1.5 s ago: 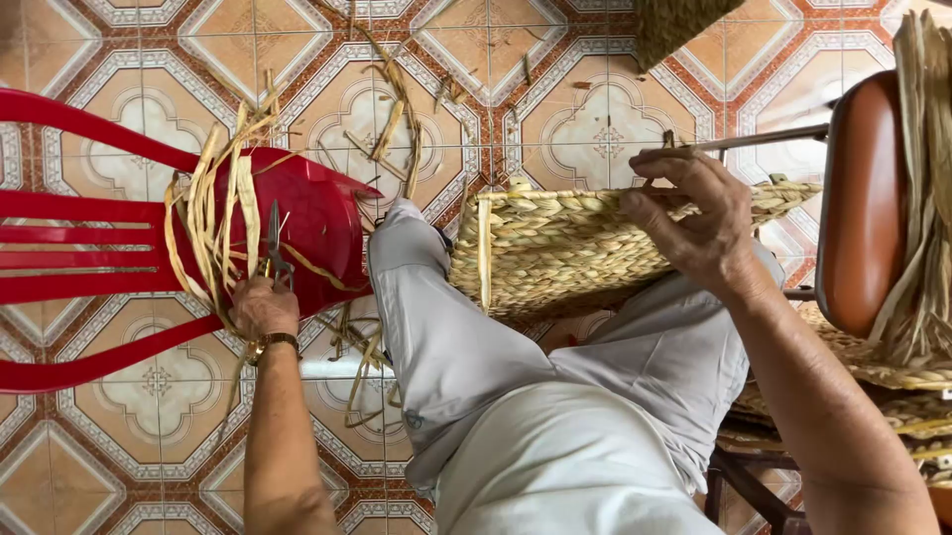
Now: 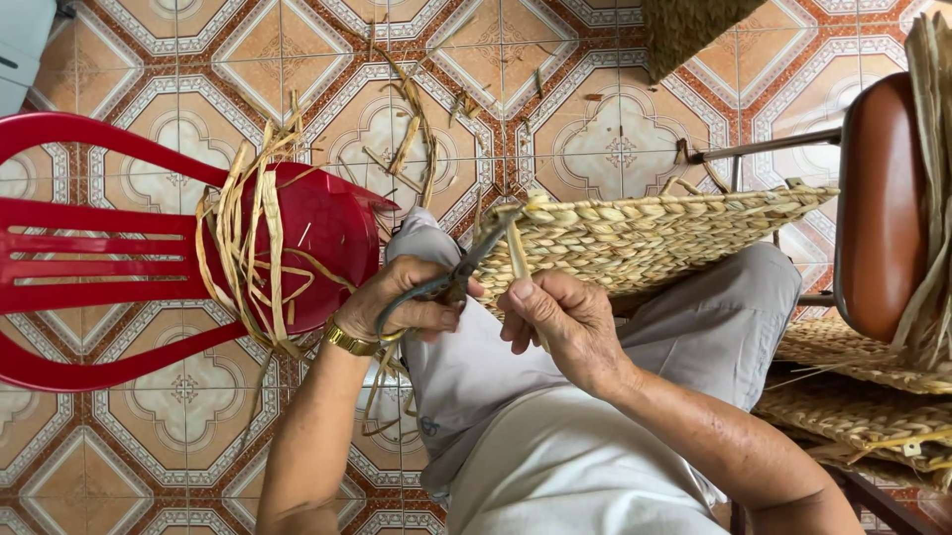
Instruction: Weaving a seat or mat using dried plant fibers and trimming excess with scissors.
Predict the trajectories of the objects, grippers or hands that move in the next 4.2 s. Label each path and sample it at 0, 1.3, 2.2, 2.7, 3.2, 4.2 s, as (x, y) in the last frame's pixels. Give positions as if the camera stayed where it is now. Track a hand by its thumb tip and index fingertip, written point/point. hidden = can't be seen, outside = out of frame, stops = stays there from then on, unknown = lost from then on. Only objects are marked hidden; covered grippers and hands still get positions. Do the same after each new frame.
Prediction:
metal scissors: (458, 276) (377, 69) (397, 86) (409, 97) (525, 111) (468, 259)
rectangular woven fiber panel: (625, 245) (588, 186) (582, 186) (616, 169) (600, 277) (569, 278)
left hand: (453, 323)/(473, 301) (432, 63)/(396, 39) (420, 62)/(392, 31) (454, 116)/(418, 62) (530, 141)/(524, 97) (462, 282)/(448, 244)
right hand: (523, 286)/(509, 311) (805, 136)/(774, 132) unknown

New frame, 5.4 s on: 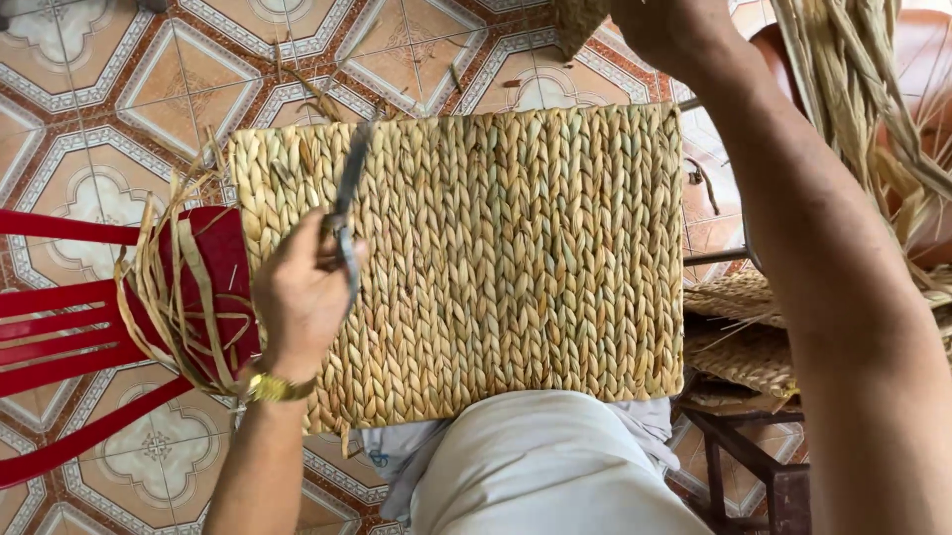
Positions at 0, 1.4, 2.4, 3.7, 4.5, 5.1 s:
metal scissors: (341, 220) (310, 283) (269, 426) (282, 389) (294, 443) (292, 418)
left hand: (361, 246)/(334, 218) (297, 317)/(272, 290) (282, 443)/(252, 438) (295, 422)/(265, 402) (302, 458)/(267, 448) (304, 446)/(270, 425)
right hand: outside/(641, 16) (311, 215)/(314, 211) (250, 330)/(250, 325) (258, 340)/(269, 332) (239, 380)/(254, 370) (244, 409)/(247, 400)

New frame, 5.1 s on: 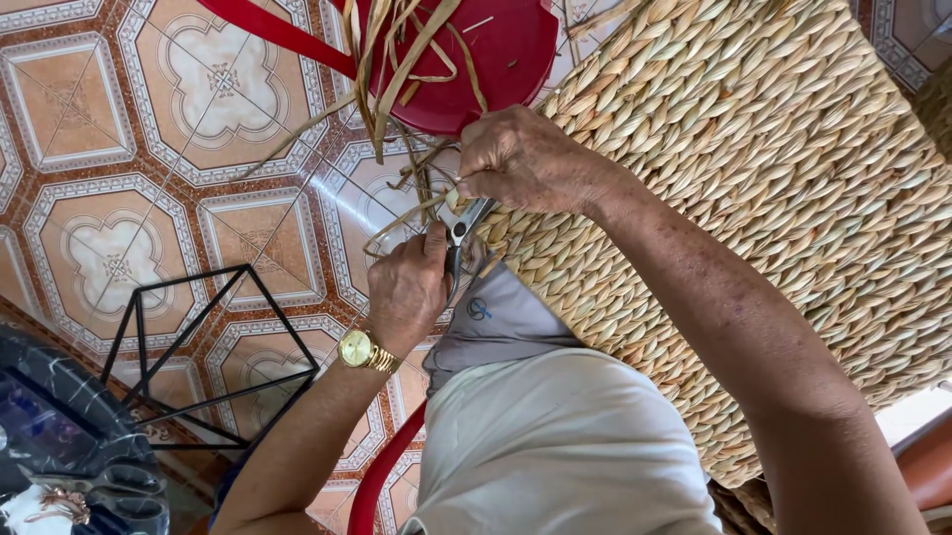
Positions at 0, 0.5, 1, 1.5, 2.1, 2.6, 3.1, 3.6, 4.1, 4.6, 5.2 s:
metal scissors: (458, 232) (390, 255) (401, 255) (427, 232) (388, 245) (398, 251) (401, 253) (367, 231) (447, 279) (463, 262) (419, 282)
left hand: (443, 264)/(438, 221) (404, 268)/(384, 246) (405, 278)/(388, 255) (420, 262)/(402, 227) (401, 264)/(387, 254) (403, 276)/(387, 255) (410, 284)/(393, 274) (385, 252)/(369, 247) (429, 292)/(426, 259) (437, 281)/(437, 237) (407, 285)/(398, 257)
right hand: (459, 193)/(467, 188) (531, 121)/(530, 123) (439, 178)/(457, 177) (446, 174)/(456, 176) (454, 108)/(457, 73) (439, 158)/(451, 169) (429, 136)/(439, 147) (484, 253)/(472, 232) (513, 248)/(515, 243) (511, 238)/(514, 235) (501, 275)/(506, 256)

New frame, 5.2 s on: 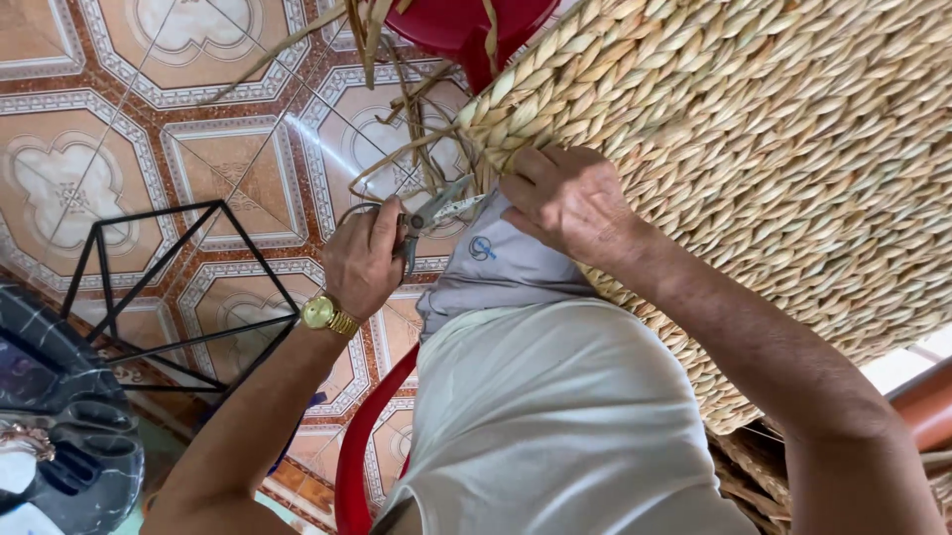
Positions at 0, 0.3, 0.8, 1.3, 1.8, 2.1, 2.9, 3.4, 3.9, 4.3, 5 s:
metal scissors: (416, 221) (426, 217) (447, 202) (394, 178) outside outside outside outside outside outside outside
left hand: (403, 226)/(392, 192) (405, 220)/(401, 187) (421, 206)/(419, 173) (418, 184)/(391, 147) (632, 13)/outside (682, 28)/outside (681, 9)/outside outside outside outside outside
right hand: (510, 212)/(516, 190) (508, 181)/(521, 182) (523, 157)/(532, 160) outside outside outside outside outside outside outside outside

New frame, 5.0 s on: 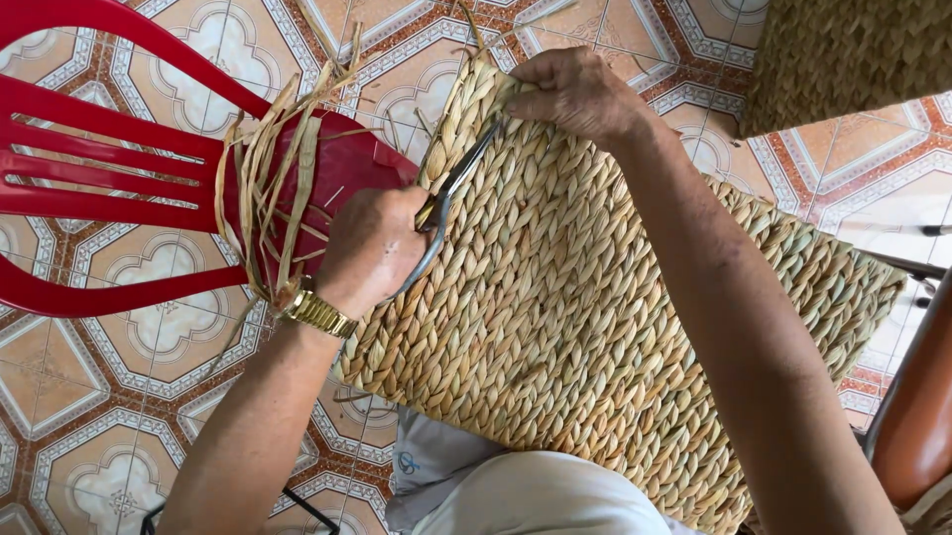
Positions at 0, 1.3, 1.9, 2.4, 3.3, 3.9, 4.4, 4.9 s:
metal scissors: (443, 196) (408, 197) (411, 283) (479, 259) (494, 250) (500, 231) (409, 313) (419, 313)
rectangular woven fiber panel: (602, 294) (598, 304) (639, 306) (639, 306) (639, 306) (639, 306) (639, 306) hidden
left hand: (443, 221)/(430, 217) (423, 236)/(404, 253) (418, 305)/(403, 295) (441, 271)/(440, 253) (452, 261)/(456, 242) (460, 258)/(466, 250) (418, 326)/(405, 315) (434, 329)/(420, 308)
right hand: (505, 110)/(506, 85) (482, 119)/(476, 89) (574, 95)/(584, 98) (546, 196)/(552, 197) (574, 196)/(593, 207) (560, 169)/(568, 167) (694, 251)/(700, 245) unknown

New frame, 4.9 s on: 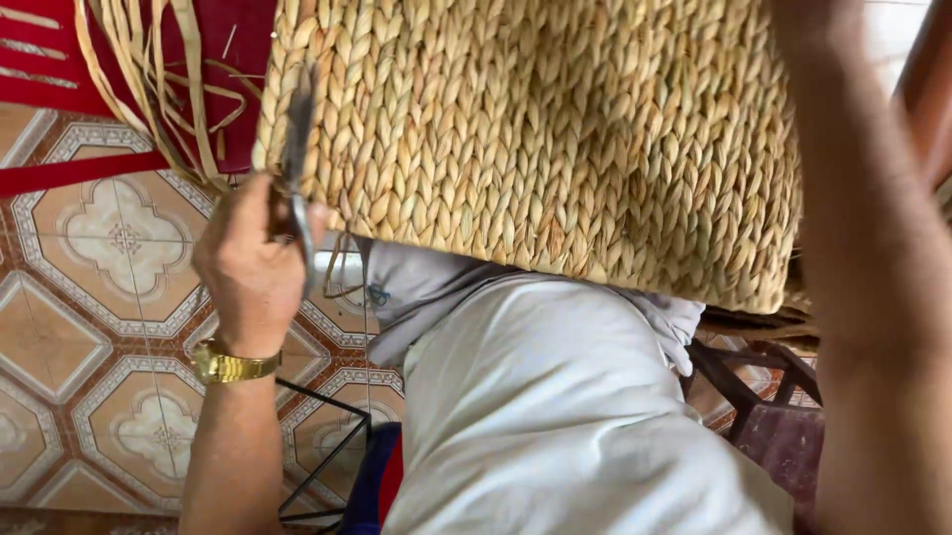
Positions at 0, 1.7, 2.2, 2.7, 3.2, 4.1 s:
metal scissors: (290, 186) hidden (39, 33) (398, 91) (671, 277) (712, 278)
rectangular woven fiber panel: hidden (558, 183) (556, 154) stops
left hand: (319, 200)/(287, 179) outside (24, 58)/(65, 33) (455, 149)/(432, 98) (635, 263)/(650, 259) (672, 282)/(684, 246)

